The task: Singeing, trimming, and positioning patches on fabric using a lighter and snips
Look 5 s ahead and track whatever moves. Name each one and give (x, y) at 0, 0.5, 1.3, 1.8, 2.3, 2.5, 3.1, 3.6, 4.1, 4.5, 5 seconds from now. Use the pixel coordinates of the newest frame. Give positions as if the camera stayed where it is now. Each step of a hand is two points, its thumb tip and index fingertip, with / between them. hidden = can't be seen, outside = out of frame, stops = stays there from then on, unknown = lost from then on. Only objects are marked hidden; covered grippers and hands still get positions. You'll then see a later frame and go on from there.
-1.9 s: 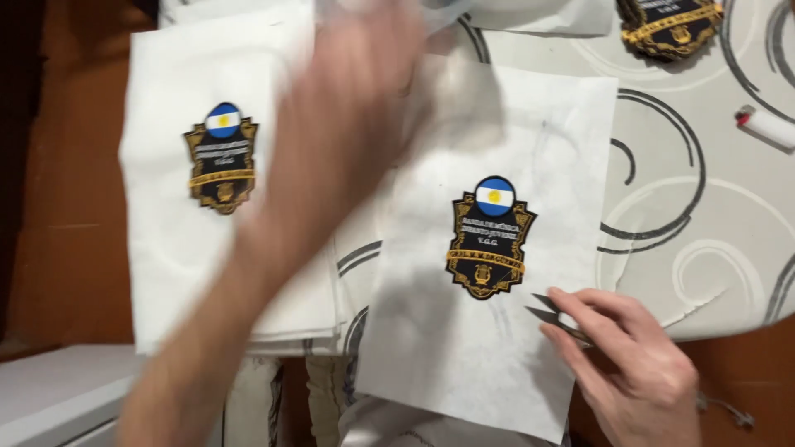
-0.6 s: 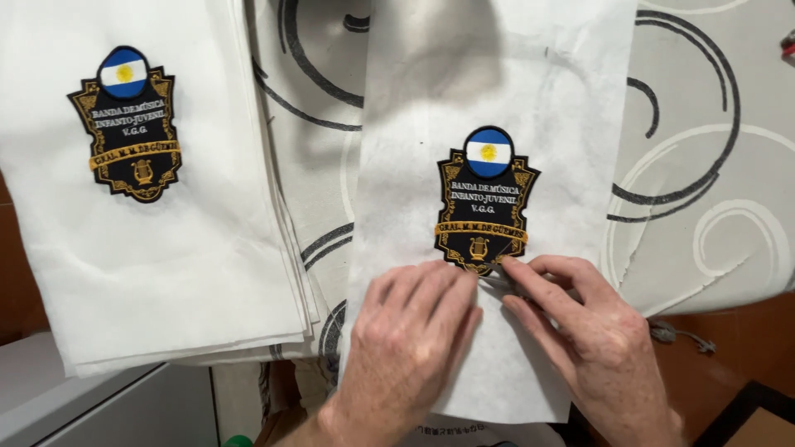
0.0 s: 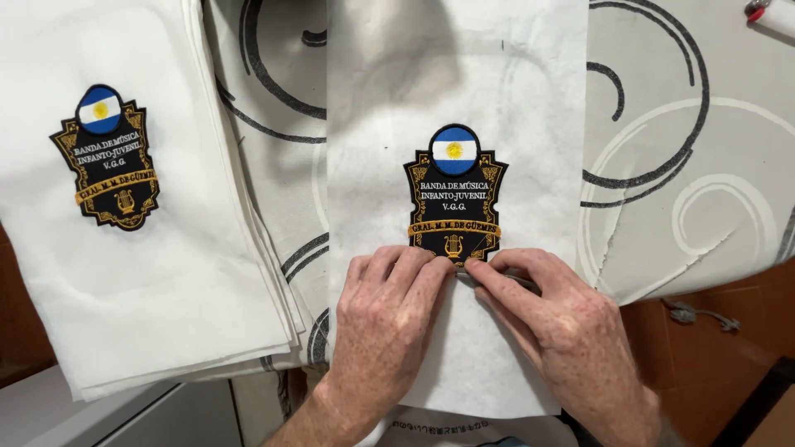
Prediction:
metal thread snips: (499, 281) (578, 284) (554, 277) (529, 263) (527, 260) (530, 260) (526, 256) (525, 248) (521, 250) (513, 248) (532, 261)
left hand: (440, 274)/(443, 260) outside (443, 266)/(471, 234) (495, 300)/(497, 261) (497, 299)/(498, 260) (499, 300)/(497, 259) (498, 300)/(498, 260) (499, 301)/(497, 262) (496, 298)/(494, 259) (497, 300)/(494, 261) (501, 247)/(482, 233)
right hand: (487, 296)/(470, 261) (560, 294)/(565, 247) (535, 288)/(544, 240) (515, 269)/(522, 230) (515, 267)/(523, 226) (519, 269)/(525, 225) (518, 266)/(521, 226) (520, 262)/(521, 222) (513, 263)/(514, 224) (513, 260)/(506, 224) (525, 274)/(526, 230)

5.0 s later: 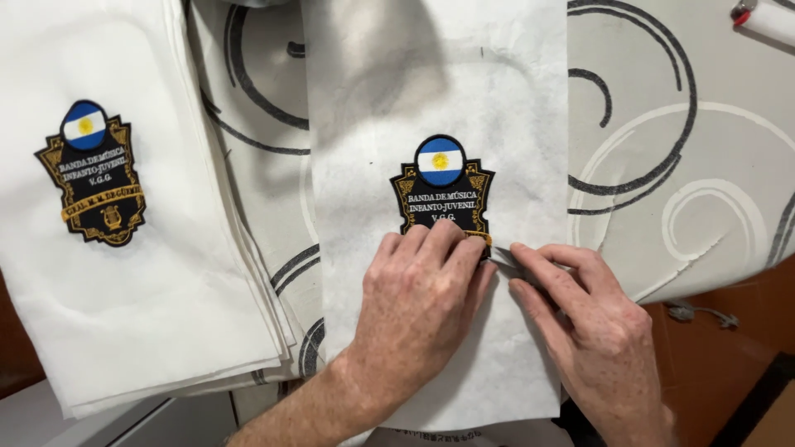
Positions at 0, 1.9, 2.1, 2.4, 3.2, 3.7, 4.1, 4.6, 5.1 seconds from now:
white backing sheet with embroidered patch: (440, 199) (442, 223) (442, 223) (439, 213) (425, 201) (425, 203) (426, 206) (427, 208) (428, 221)
metal thread snips: (524, 273) (558, 332) (536, 314) (503, 286) (503, 270) (519, 278) (505, 287) (500, 286) (530, 301)
left hand: (494, 259)/(475, 245) outside unknown
right hand: (518, 286)/(518, 242) (530, 321)/(538, 287) (510, 316)/(522, 272) (491, 299)/(500, 256) (491, 272)/(496, 235) (504, 288)/(511, 245) (497, 300)/(496, 259) (495, 297)/(492, 261) (515, 314)/(521, 269)

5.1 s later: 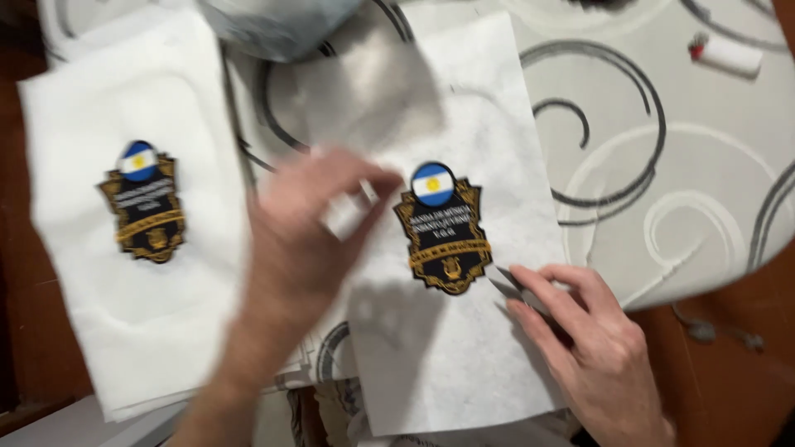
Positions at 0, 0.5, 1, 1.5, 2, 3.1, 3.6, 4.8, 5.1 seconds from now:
white backing sheet with embroidered patch: (434, 223) (434, 223) (424, 219) (416, 216) (419, 218) (426, 218) (433, 217) (435, 219) (438, 229)
metal thread snips: (527, 297) (535, 338) (502, 310) (503, 294) (504, 295) (515, 303) (515, 288) (512, 291) (529, 304)
left hand: (399, 176)/(399, 175) (311, 68)/(324, 60) (465, 344)/(466, 307) (483, 345)/(474, 304) (484, 339)/(477, 305) (472, 281)/(475, 271) (476, 274)/(477, 270) (477, 273)/(477, 271) (460, 259)/(457, 253)
right hand: (514, 309)/(517, 268) (518, 332)/(523, 299) (493, 315)/(495, 279) (498, 303)/(500, 271) (499, 304)/(500, 270) (505, 311)/(508, 275) (507, 301)/(504, 272) (504, 302)/(499, 277) (516, 315)/(518, 275)

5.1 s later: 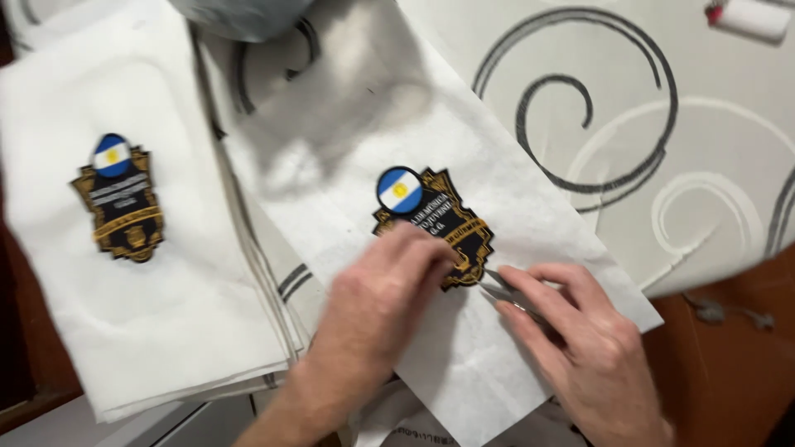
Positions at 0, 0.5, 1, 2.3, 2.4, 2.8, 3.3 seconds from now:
white backing sheet with embroidered patch: (420, 214) (420, 214) (420, 214) (440, 230) (454, 232) (432, 238) (418, 220)
metal thread snips: (517, 298) (643, 278) (666, 185) (662, 191) stops
white lighter with red button: (747, 17) (747, 17) (747, 17) (631, 216) (636, 196) (677, 202) hidden
right hand: (504, 309)/(505, 265) (618, 265)/(634, 226) (634, 190)/(649, 146) (574, 247)/(553, 233) (594, 228)/(566, 196) (594, 224)/(611, 177) (517, 335)/(494, 276)

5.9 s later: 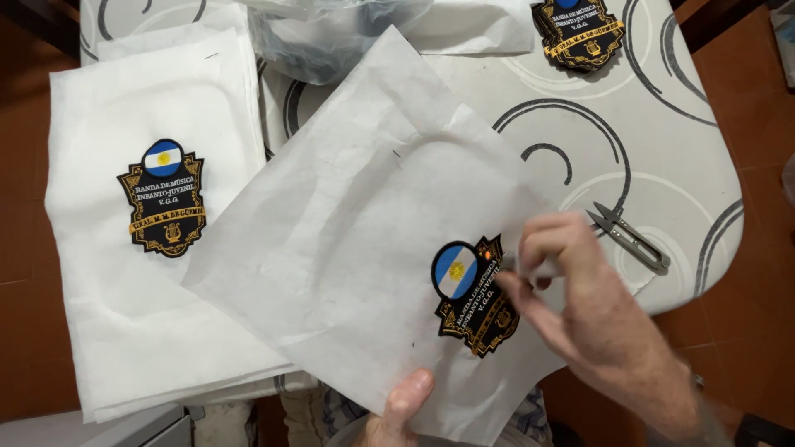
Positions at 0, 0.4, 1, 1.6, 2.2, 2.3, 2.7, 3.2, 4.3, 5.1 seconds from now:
white backing sheet with embroidered patch: hidden (403, 241) (411, 247) (413, 248) (419, 255) (422, 253) (404, 243) (397, 234) (390, 232) (380, 229)
white lighter with red button: (528, 264) (543, 291) (476, 297) (488, 307) (520, 361) (534, 349) (581, 307) (518, 282) (544, 301) (494, 335)
right hand: (511, 274)/(533, 253) (509, 299)/(505, 264) (473, 325)/(490, 317) (480, 328)/(498, 322) (475, 354)/(476, 299) (471, 357)/(464, 308) (554, 310)/(586, 327) (496, 320)/(521, 321) (518, 310)/(557, 320) (486, 357)/(509, 359)

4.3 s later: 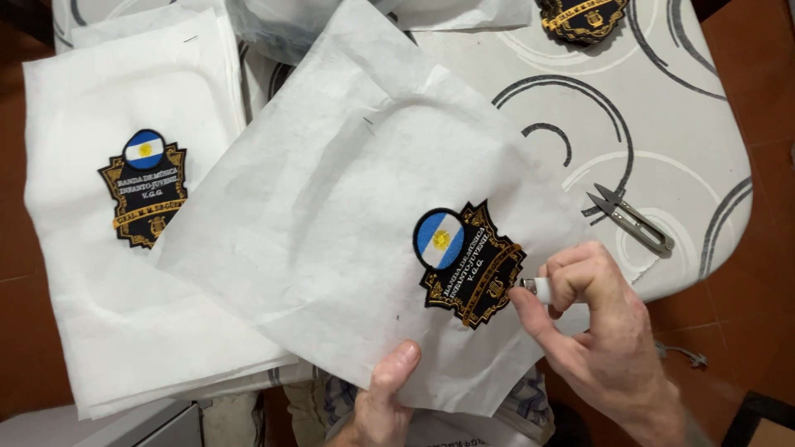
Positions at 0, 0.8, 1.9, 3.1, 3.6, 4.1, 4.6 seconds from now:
white backing sheet with embroidered patch: (383, 221) (372, 218) (369, 217) (363, 217) (365, 223) (358, 223) (356, 224)
white lighter with red button: (542, 289) (491, 325) (537, 250) (541, 291) (582, 272) (530, 264) (524, 257)
left hand: (409, 352)/(423, 318) (408, 368)/(410, 338) (408, 371)/(408, 337) (400, 375)/(380, 332) (371, 342)/(391, 345) (400, 350)/(377, 299) (412, 385)/(386, 350)
right hand: (515, 299)/(555, 308) (483, 347)/(506, 350) (523, 269)/(549, 276) (510, 283)/(512, 241) (551, 270)/(559, 252) (509, 285)/(536, 288) (505, 275)/(528, 270)

